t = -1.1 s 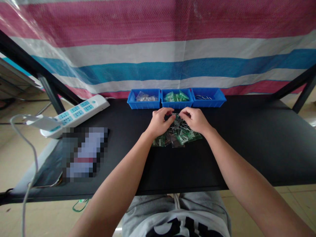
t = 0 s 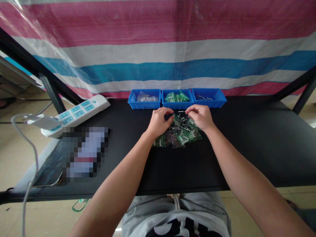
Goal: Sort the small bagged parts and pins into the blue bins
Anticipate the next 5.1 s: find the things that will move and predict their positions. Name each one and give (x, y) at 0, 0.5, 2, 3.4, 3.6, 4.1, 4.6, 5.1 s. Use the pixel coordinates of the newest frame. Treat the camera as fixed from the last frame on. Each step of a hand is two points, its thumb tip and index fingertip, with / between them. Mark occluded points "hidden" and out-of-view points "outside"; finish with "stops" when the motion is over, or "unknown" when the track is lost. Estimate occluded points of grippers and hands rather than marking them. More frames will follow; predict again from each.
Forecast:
thin metal pin: (181, 112) (203, 98) hidden hidden hidden hidden hidden hidden
small green bag of parts: (177, 120) (177, 120) (177, 121) (176, 109) (175, 109) (173, 112) (174, 113) (173, 110)
left hand: (172, 117)/(173, 113) (172, 117)/(173, 114) (173, 121)/(172, 118) (173, 112)/(170, 105) (172, 113)/(170, 105) (165, 113)/(171, 111) (168, 112)/(171, 110) (167, 112)/(170, 106)
right hand: (189, 113)/(185, 114) (203, 106)/(207, 94) (182, 122)/(181, 125) (182, 115)/(178, 105) (184, 118)/(178, 104) (184, 117)/(179, 112) (185, 119)/(179, 114) (185, 121)/(177, 114)

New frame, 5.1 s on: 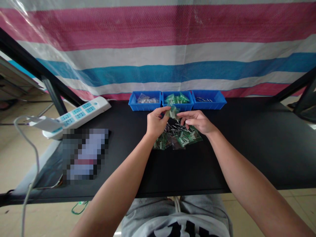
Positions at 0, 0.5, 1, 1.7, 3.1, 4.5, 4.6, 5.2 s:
small green bag of parts: (173, 112) (170, 103) (167, 95) (171, 99) stops
left hand: (167, 113)/(170, 108) (170, 113)/(168, 106) (173, 114)/(168, 98) (172, 117)/(166, 100) (173, 110)/(171, 98) (164, 119)/(168, 118) (165, 119)/(168, 118) (173, 118)/(171, 124)
right hand: (186, 122)/(177, 116) (184, 119)/(179, 110) (182, 121)/(178, 115) (181, 123)/(177, 117) (185, 118)/(180, 116) (181, 124)/(183, 127) (180, 123)/(183, 126) (178, 119)/(179, 122)

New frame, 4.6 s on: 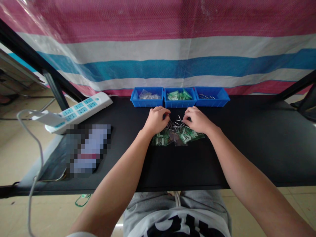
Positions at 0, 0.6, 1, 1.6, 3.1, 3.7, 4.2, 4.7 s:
left hand: (167, 115)/(170, 114) (175, 115)/(173, 121) (174, 116)/(175, 116) (175, 117)/(175, 118) (169, 116)/(172, 115) (170, 117)/(172, 116) (171, 117)/(173, 116) (175, 117)/(177, 115)
right hand: (182, 120)/(185, 123) (180, 116)/(182, 118) (181, 115)/(181, 120) (181, 116)/(182, 120) (187, 115)/(187, 118) (186, 122)/(186, 122) (184, 121)/(185, 123) (183, 115)/(186, 112)

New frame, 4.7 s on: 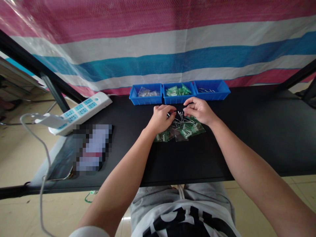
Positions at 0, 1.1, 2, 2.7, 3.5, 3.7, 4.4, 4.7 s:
thin metal pin: (180, 111) (179, 110) (183, 101) (218, 93) hidden hidden hidden hidden
left hand: (174, 113)/(176, 111) (176, 113)/(176, 112) (171, 110)/(172, 103) (171, 112)/(173, 109) (171, 114)/(172, 112) stops
right hand: (182, 110)/(185, 107) (182, 108)/(184, 112) (188, 102)/(191, 106) (224, 86)/(221, 91) (188, 115)/(191, 110) (188, 117)/(192, 111) (187, 106)/(189, 108) (187, 108)/(189, 112)

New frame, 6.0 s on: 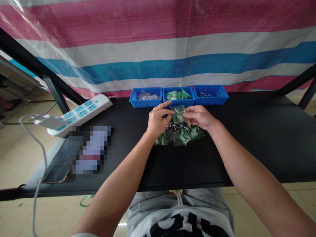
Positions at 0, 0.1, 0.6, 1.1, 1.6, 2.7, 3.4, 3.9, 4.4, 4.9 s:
small green bag of parts: (179, 114) (179, 111) (181, 113) (180, 117) (189, 91) (184, 94) stops
small clear bag of parts: hidden hidden hidden hidden (188, 120) (188, 120) (188, 120) (188, 120) (188, 118) (180, 115)
left hand: (170, 112)/(175, 112) (169, 111)/(174, 109) (172, 113)/(176, 113) (170, 115)/(177, 114) (167, 111)/(169, 102) (168, 113)/(172, 106) (168, 115)/(173, 109) (167, 114)/(171, 110) (167, 114)/(170, 111) (177, 118)/(179, 114)
right hand: (182, 115)/(184, 115) (183, 114)/(185, 113) (182, 113)/(183, 111) (184, 115)/(185, 110) (193, 104)/(192, 91) (185, 109)/(188, 96) (182, 110)/(184, 98) (190, 113)/(189, 113) (186, 119)/(191, 117) (179, 116)/(181, 112)

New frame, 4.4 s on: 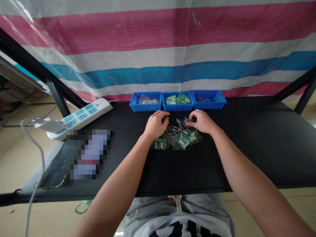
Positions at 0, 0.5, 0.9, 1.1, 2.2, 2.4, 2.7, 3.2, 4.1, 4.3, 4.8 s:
small clear bag of parts: (187, 122) (179, 120) (174, 115) (176, 116) (154, 99) (151, 100) stops
left hand: (166, 118)/(170, 115) (176, 122)/(178, 119) (172, 116)/(173, 118) (173, 117)/(175, 119) (156, 109)/(153, 100) (152, 110)/(140, 96) (148, 110)/(134, 95) (168, 122)/(172, 119) (176, 122)/(176, 124) (176, 121)/(175, 125) (175, 120)/(174, 119)
right hand: (186, 123)/(190, 121) (178, 121)/(180, 116) (180, 119)/(178, 114) (176, 123)/(177, 120) (184, 117)/(181, 112) (182, 120)/(179, 117) (185, 117)/(182, 116) (185, 119)/(182, 118) (179, 122)/(178, 123) (178, 122)/(177, 121) (179, 120)/(180, 123)

